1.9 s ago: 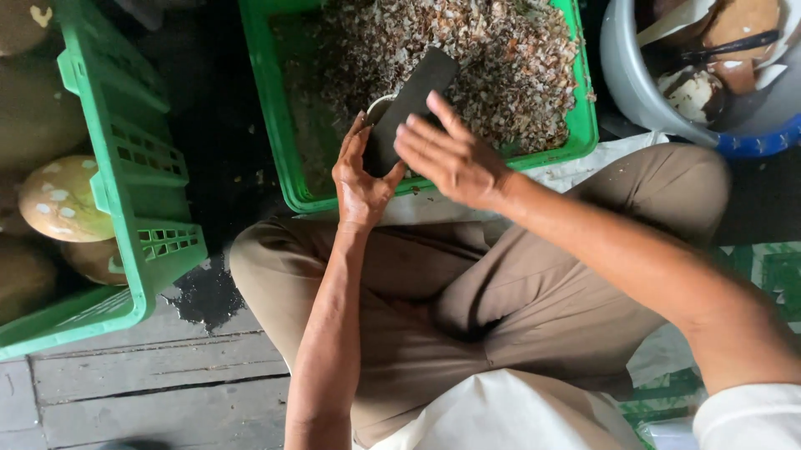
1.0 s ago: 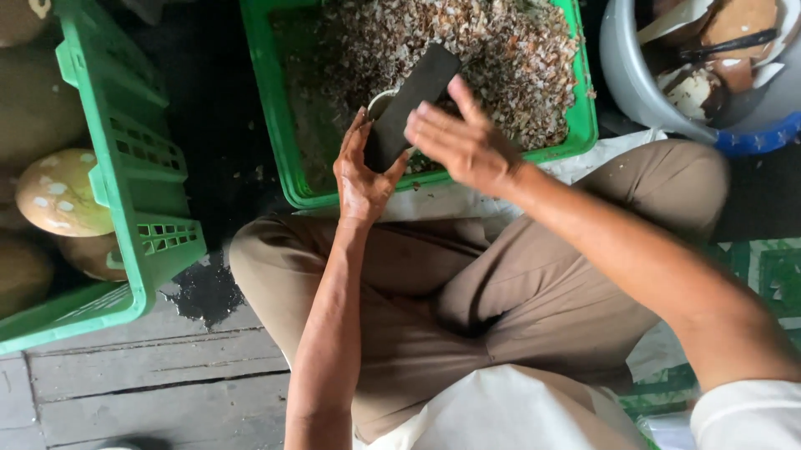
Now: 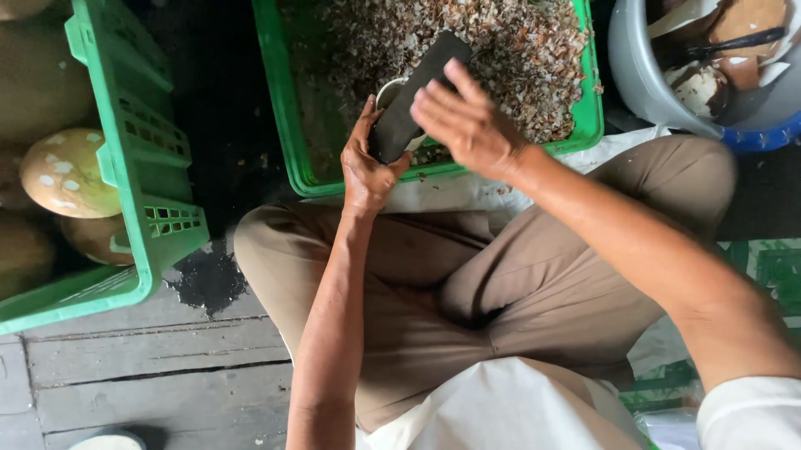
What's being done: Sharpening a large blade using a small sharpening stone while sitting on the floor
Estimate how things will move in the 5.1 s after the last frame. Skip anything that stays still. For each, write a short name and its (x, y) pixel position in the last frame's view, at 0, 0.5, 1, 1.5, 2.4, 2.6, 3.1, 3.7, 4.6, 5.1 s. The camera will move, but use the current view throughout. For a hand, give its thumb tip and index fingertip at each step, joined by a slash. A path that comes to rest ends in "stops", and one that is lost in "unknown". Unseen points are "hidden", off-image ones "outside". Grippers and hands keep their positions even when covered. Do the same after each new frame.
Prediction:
left hand: (406, 154)/(384, 111) (408, 155)/(382, 115) (407, 152)/(375, 129) (408, 152)/(375, 127) (407, 155)/(377, 127) (406, 156)/(380, 112) (405, 153)/(377, 100) (402, 154)/(376, 100) (405, 157)/(386, 107) (409, 151)/(388, 107)
right hand: (430, 117)/(410, 111) (445, 97)/(416, 90) (427, 102)/(405, 102) (415, 128)/(387, 127) (440, 97)/(422, 88) (427, 147)/(399, 146) (427, 134)/(404, 134) (424, 143)/(395, 143) outside/(684, 4) (673, 56)/(668, 62)

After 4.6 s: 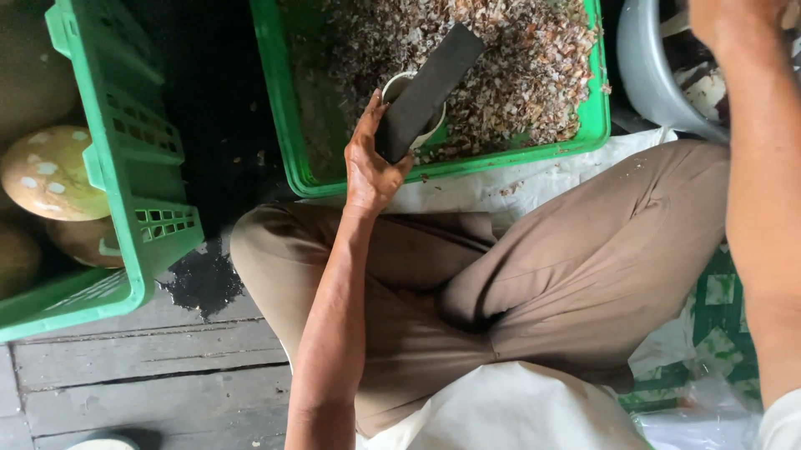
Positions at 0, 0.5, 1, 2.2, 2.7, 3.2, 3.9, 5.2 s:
dark rectangular sharpening stone: (429, 91) (433, 90) (429, 90) (410, 108) (416, 88) (429, 92) stops
left hand: (408, 156)/(389, 105) (413, 151)/(392, 105) (409, 151)/(390, 103) (399, 153)/(345, 107) (410, 171)/(356, 141) (435, 157)/(387, 104) (427, 146)/(389, 93) (412, 138)/(386, 102)
right hand: outside/(696, 3) (682, 56)/(676, 61) (496, 31)/(484, 21) (390, 85)/(373, 78) (423, 86)/(411, 84) (437, 97)/(427, 91) (444, 109)/(431, 92) (447, 99)/(432, 91)

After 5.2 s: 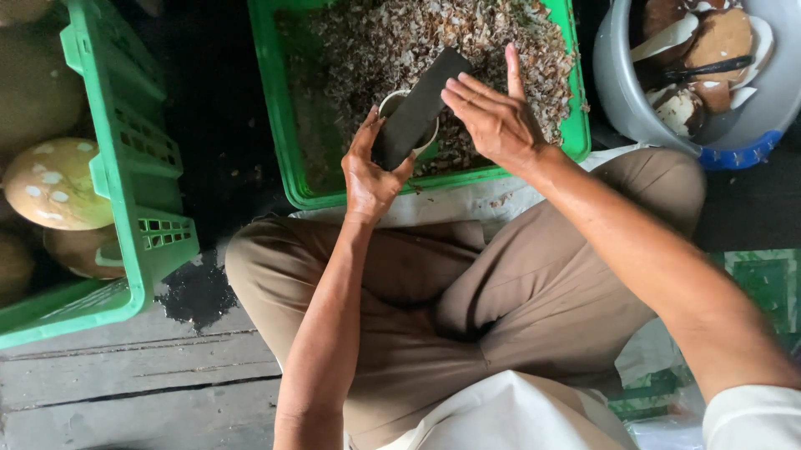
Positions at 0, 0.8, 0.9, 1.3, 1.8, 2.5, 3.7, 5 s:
right hand: (441, 119)/(426, 112) (447, 120)/(431, 110) (430, 142)/(412, 135) (439, 113)/(420, 109) (424, 135)/(400, 131) (435, 116)/(415, 111) (666, 69)/(650, 90) (440, 127)/(424, 119)

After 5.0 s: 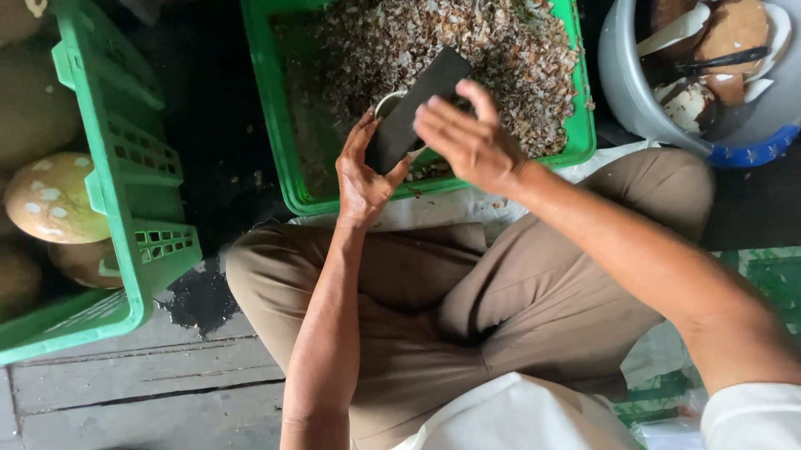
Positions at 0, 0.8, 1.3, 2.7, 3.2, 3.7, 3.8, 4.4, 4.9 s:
right hand: (437, 133)/(420, 125) (422, 150)/(408, 134) (432, 130)/(414, 126) (418, 142)/(402, 141) (438, 122)/(421, 112) (438, 120)/(415, 116) (438, 117)/(421, 109) (649, 66)/(648, 57) (654, 26)/(651, 26)

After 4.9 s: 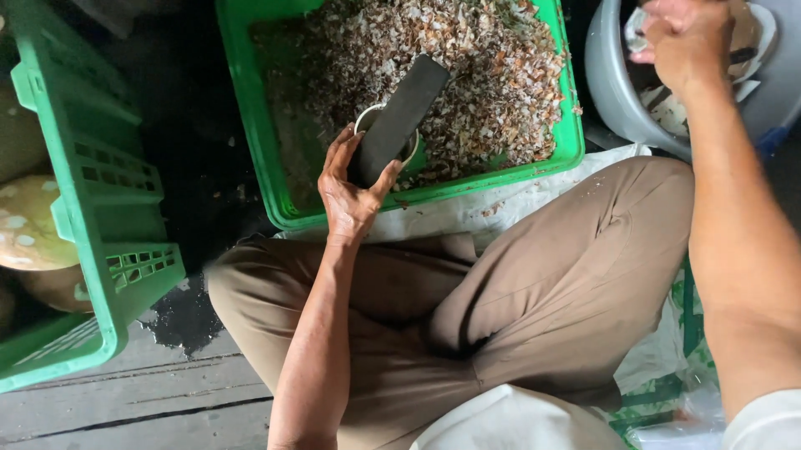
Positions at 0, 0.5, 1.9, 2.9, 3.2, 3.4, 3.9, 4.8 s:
dark rectangular sharpening stone: (399, 120) (401, 102) stops
small metal blade: (636, 30) (405, 116) (385, 119) (412, 132) (411, 133) (415, 136) (420, 141) (384, 121)
left hand: (394, 162)/(362, 134) (355, 147)/(344, 135) (412, 133)/(381, 100) (419, 146)/(399, 106) (417, 146)/(399, 107) (419, 146)/(401, 107) (421, 147)/(406, 113) (393, 121)/(370, 135)
right hand: (638, 25)/(634, 25) (422, 118)/(412, 101) (400, 148)/(397, 121) (424, 127)/(402, 113) (419, 127)/(395, 116) (424, 119)/(399, 120) (424, 115)/(398, 121) (400, 141)/(390, 121)

